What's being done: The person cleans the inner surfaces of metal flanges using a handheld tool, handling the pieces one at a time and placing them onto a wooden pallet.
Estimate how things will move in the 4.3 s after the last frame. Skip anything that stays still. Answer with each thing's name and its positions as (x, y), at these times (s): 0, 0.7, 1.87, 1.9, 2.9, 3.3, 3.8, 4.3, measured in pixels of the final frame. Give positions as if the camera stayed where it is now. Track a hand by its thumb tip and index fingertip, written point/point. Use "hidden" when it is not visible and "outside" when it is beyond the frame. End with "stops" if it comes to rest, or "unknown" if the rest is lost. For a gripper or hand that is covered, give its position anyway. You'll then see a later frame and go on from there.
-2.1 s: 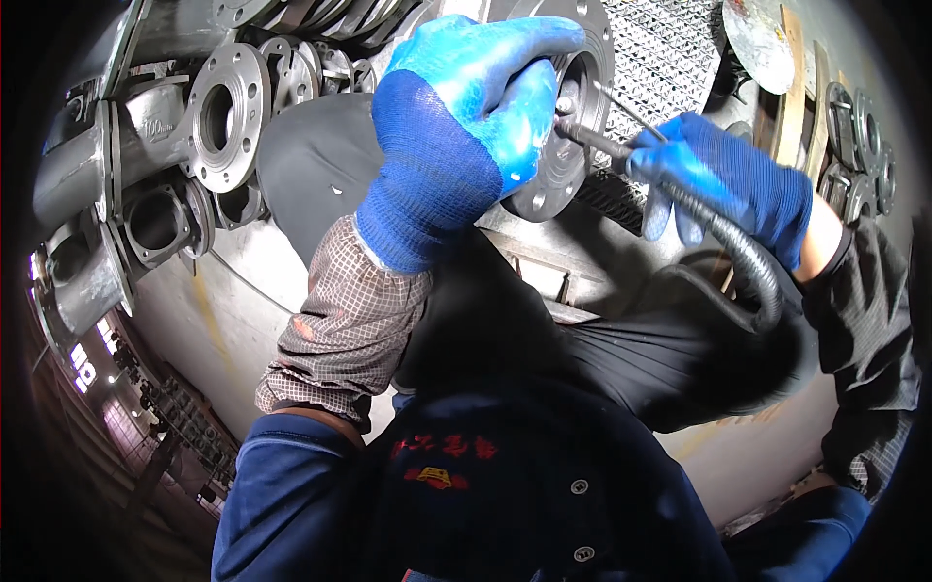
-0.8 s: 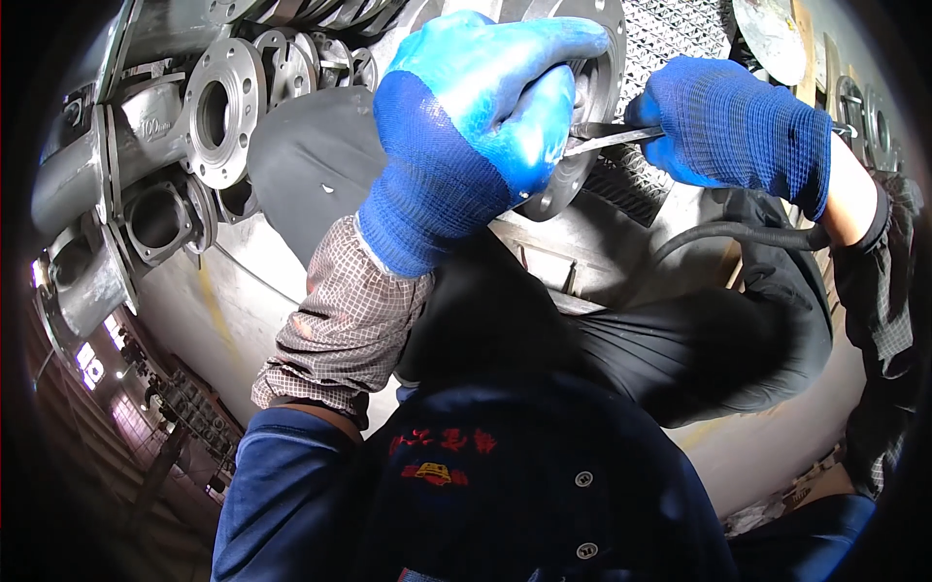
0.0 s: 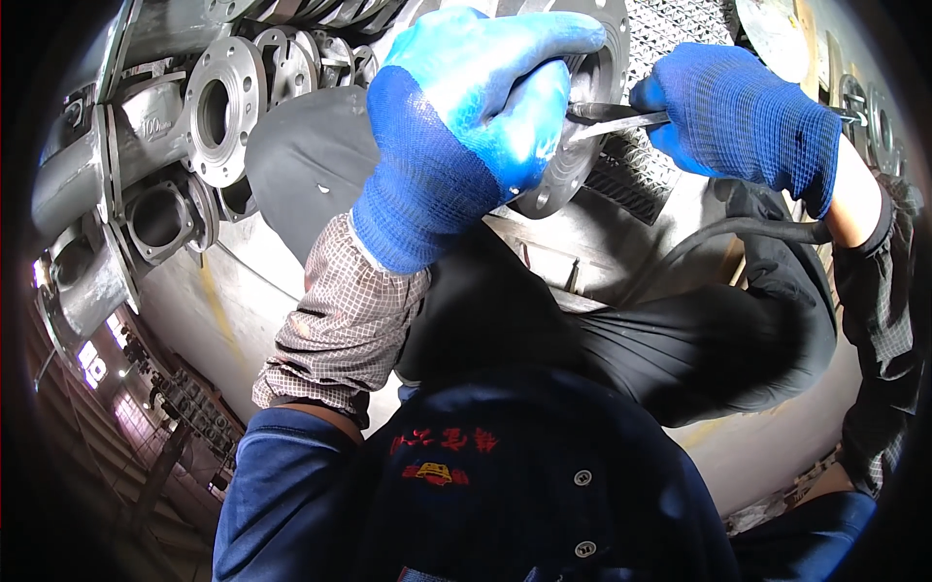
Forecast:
grey flanged valve body: (550, 96) (512, 88) (599, 116) (610, 121) (628, 114) (510, 77) (514, 89) (512, 82)
pencil grinder with black hose: (635, 115) (626, 101) (677, 140) (685, 146) (740, 101) (616, 25) (661, 107) (599, 95)
flat metal scraper blade: (677, 116) (677, 104) (712, 145) (718, 152) hidden hidden (742, 131) (635, 61)
left hand: (563, 71)/(609, 44) (457, 37)/outside (599, 104)/(595, 48) (606, 107)/(604, 52) (624, 79)/(577, 43) outside outside outside
right hand: (663, 122)/(667, 115) (664, 120)/(651, 103) (694, 160)/(687, 141) (698, 161)/(690, 141) (727, 113)/(736, 106) (611, 29)/(611, 28) (694, 121)/(663, 89) (600, 91)/(596, 100)

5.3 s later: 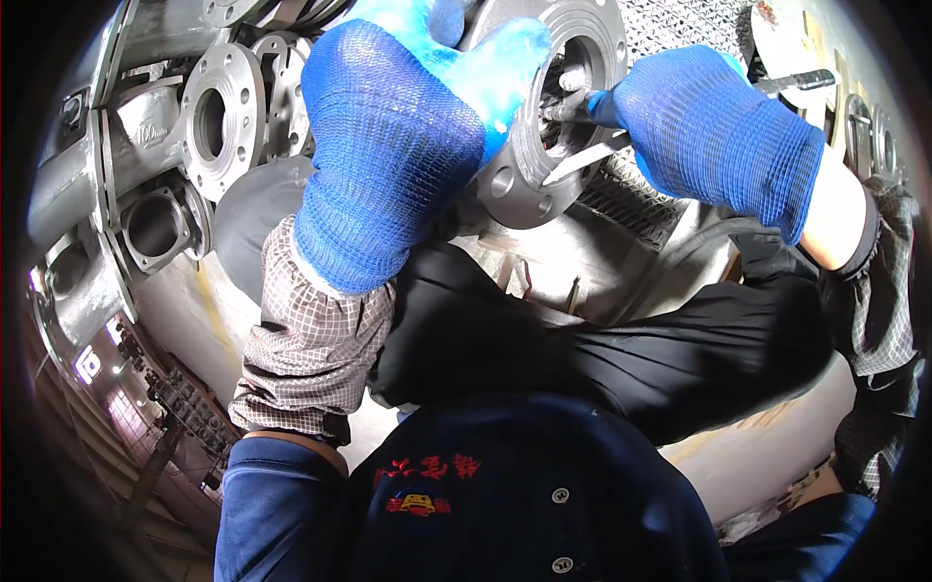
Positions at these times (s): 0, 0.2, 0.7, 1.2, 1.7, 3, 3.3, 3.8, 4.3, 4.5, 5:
grey flanged valve body: (536, 105) (536, 108) (540, 105) (536, 105) (540, 107) (542, 115) (546, 114) (513, 95) (500, 82) (490, 91) (563, 107)
pencil grinder with black hose: (600, 108) (600, 106) (606, 105) (602, 99) (603, 102) (595, 121) (596, 126) (663, 142) (679, 79) (618, 57) (704, 43)
flat metal scraper blade: (684, 119) (684, 125) (678, 120) (682, 98) (679, 113) (676, 139) (677, 146) (734, 158) (682, 110) (664, 96) (753, 117)
left hand: (573, 3)/outside outside (578, 3)/outside outside outside (581, 12)/outside (581, 2)/outside (526, 30)/outside (431, 1)/outside (395, 23)/(394, 20) (456, 18)/(465, 37)
right hand: (644, 122)/(648, 115) (647, 119)/(628, 105) (650, 113)/(616, 104) (646, 96)/(605, 86) (654, 106)/(615, 97) (629, 144)/(624, 134) (633, 155)/(641, 144) (726, 180)/(678, 133) (675, 82)/(658, 78) (629, 72)/(624, 89) (721, 84)/(692, 84)

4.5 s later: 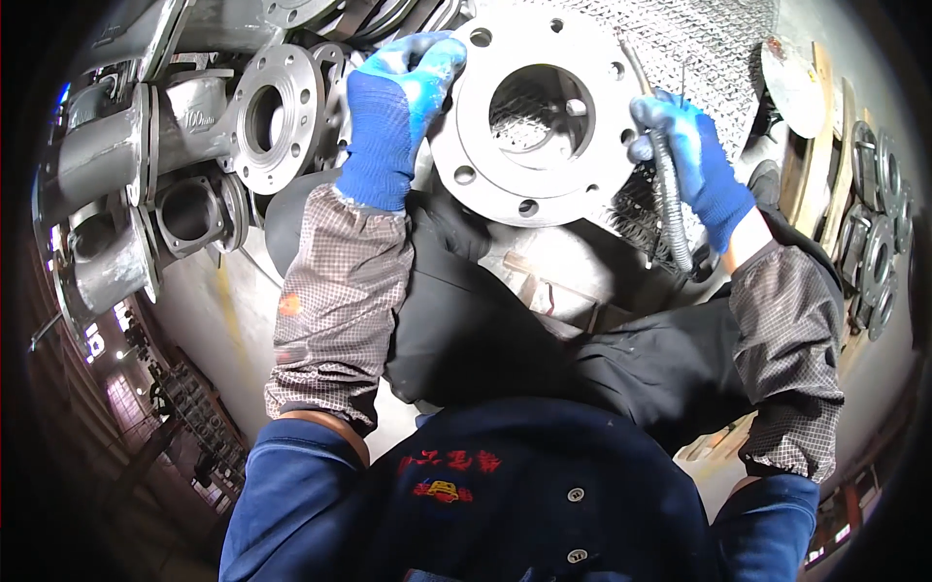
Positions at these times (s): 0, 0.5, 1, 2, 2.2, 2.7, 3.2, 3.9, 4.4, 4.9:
grey flanged valve body: (536, 119) (598, 137) (615, 139) (660, 116) (660, 116) (653, 121) (645, 121) (576, 129) (561, 151) (603, 123)
pencil grinder with black hose: (647, 95) (718, 83) (747, 91) (667, 131) (721, 100) (727, 28) stops
flat metal scraper blade: (684, 131) (759, 147) (781, 163) (710, 207) (720, 195) (743, 165) (764, 137) (705, 162) (660, 182) (681, 168)
left hand: (460, 49)/(457, 46) (512, 51)/(515, 69) (530, 40)/(533, 55) (692, 95)/(716, 152) (685, 58)/(699, 72) (571, 82)/(545, 80) (541, 74)/(566, 81) (534, 112)/(556, 93) (497, 113)/(523, 96) (549, 39)/(573, 50)
right hand: (655, 109)/(650, 124) (732, 119)/(708, 120) (752, 122)/(725, 114) (679, 196)/(681, 187) (717, 116)/(731, 109) (746, 130)/(739, 127) (748, 67)/(731, 77) (594, 143)/(584, 97) (648, 123)/(620, 121) (645, 123)/(644, 103)

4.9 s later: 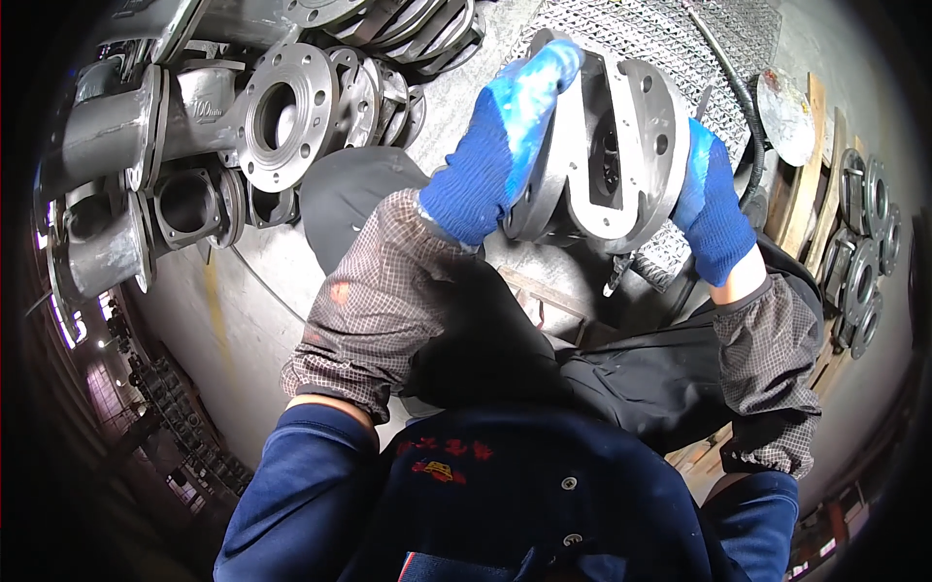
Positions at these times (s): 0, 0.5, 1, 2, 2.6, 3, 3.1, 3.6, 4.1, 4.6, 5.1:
grey flanged valve body: (600, 145) (604, 143) (545, 139) (589, 94) (586, 155) (638, 134) (630, 128) (644, 96) (621, 126) (591, 161) (628, 110)
flat metal scraper blade: (670, 189) (675, 178) (641, 165) (674, 101) (658, 181) (698, 166) (691, 159) (668, 186) (644, 212) (643, 220) (683, 178)
left hand: (558, 65)/(577, 76) (567, 46)/(581, 74) (464, 75)/(511, 70) (516, 10)/(539, 17) (502, 59)/(543, 82) (588, 38)/(578, 48) (596, 41)/(602, 49) (637, 38)/outside (579, 83)/(565, 40) (547, 43)/(574, 63) outside/(579, 7)
right hand: (638, 147)/(638, 127) (638, 141)/(643, 109) (624, 85)/(607, 104) (671, 49)/(628, 68) (624, 133)/(624, 99) (666, 127)/(667, 92) (668, 119)/(668, 87) (682, 104)/(668, 84) (656, 140)/(635, 129) (642, 136)/(629, 121) (704, 100)/(669, 93)

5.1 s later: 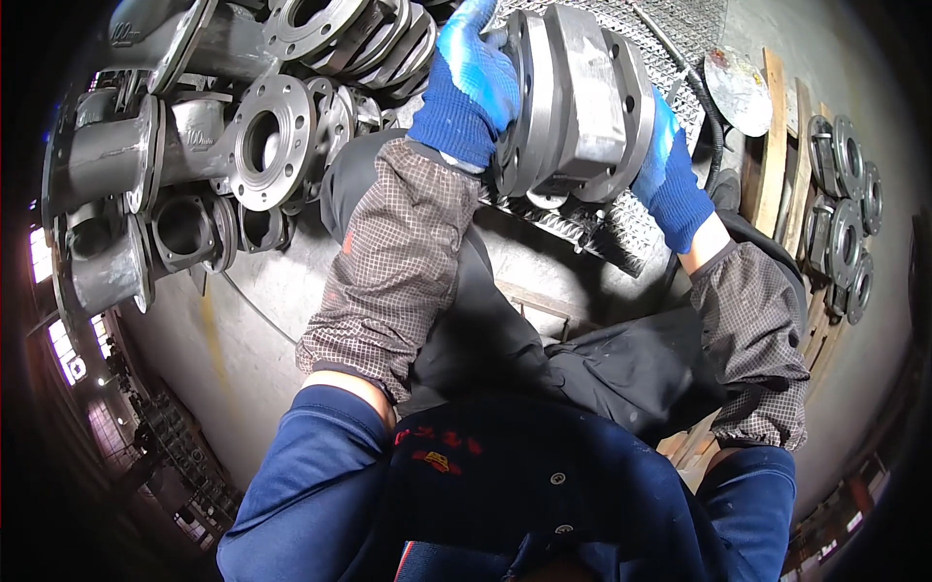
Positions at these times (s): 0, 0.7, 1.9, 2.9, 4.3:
grey flanged valve body: (575, 105) (563, 134) (593, 164) (520, 130) (562, 167)
flat metal scraper blade: (641, 163) (620, 186) hidden hidden (632, 207)
left hand: outside/(523, 19) (537, 74)/(540, 30) (653, 186)/(662, 126) (466, 93)/(462, 112) (511, 70)/(545, 75)
right hand: (649, 85)/(619, 86) (594, 129)/(594, 103) (719, 135)/(697, 136) (603, 116)/(602, 132) (614, 163)/(615, 133)

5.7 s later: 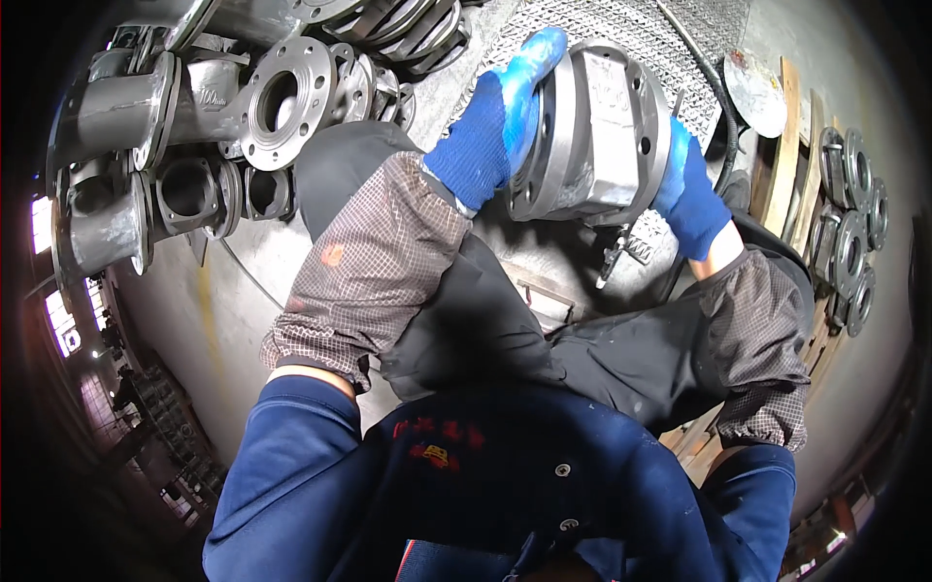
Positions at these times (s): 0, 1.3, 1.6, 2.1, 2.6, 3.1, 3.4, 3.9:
grey flanged valve body: (594, 134) (555, 97) (561, 106) (596, 100) (594, 86) (578, 66) (580, 76) (597, 84)
flat metal scraper blade: (648, 192) (627, 140) (624, 157) (653, 155) (653, 137) (637, 147) (627, 153) hidden
left hand: (556, 52)/(569, 39) (496, 10)/(522, 14) (506, 19)/(529, 17) (568, 43)/(580, 10) outside outside outside (656, 45)/(575, 8)
right hand: (624, 150)/(627, 122) (615, 66)/(595, 72) (591, 114)/(596, 75) (621, 109)/(625, 81) (631, 93)/(636, 48) (627, 70)/(616, 44) (620, 90)/(623, 68) (699, 88)/(672, 88)

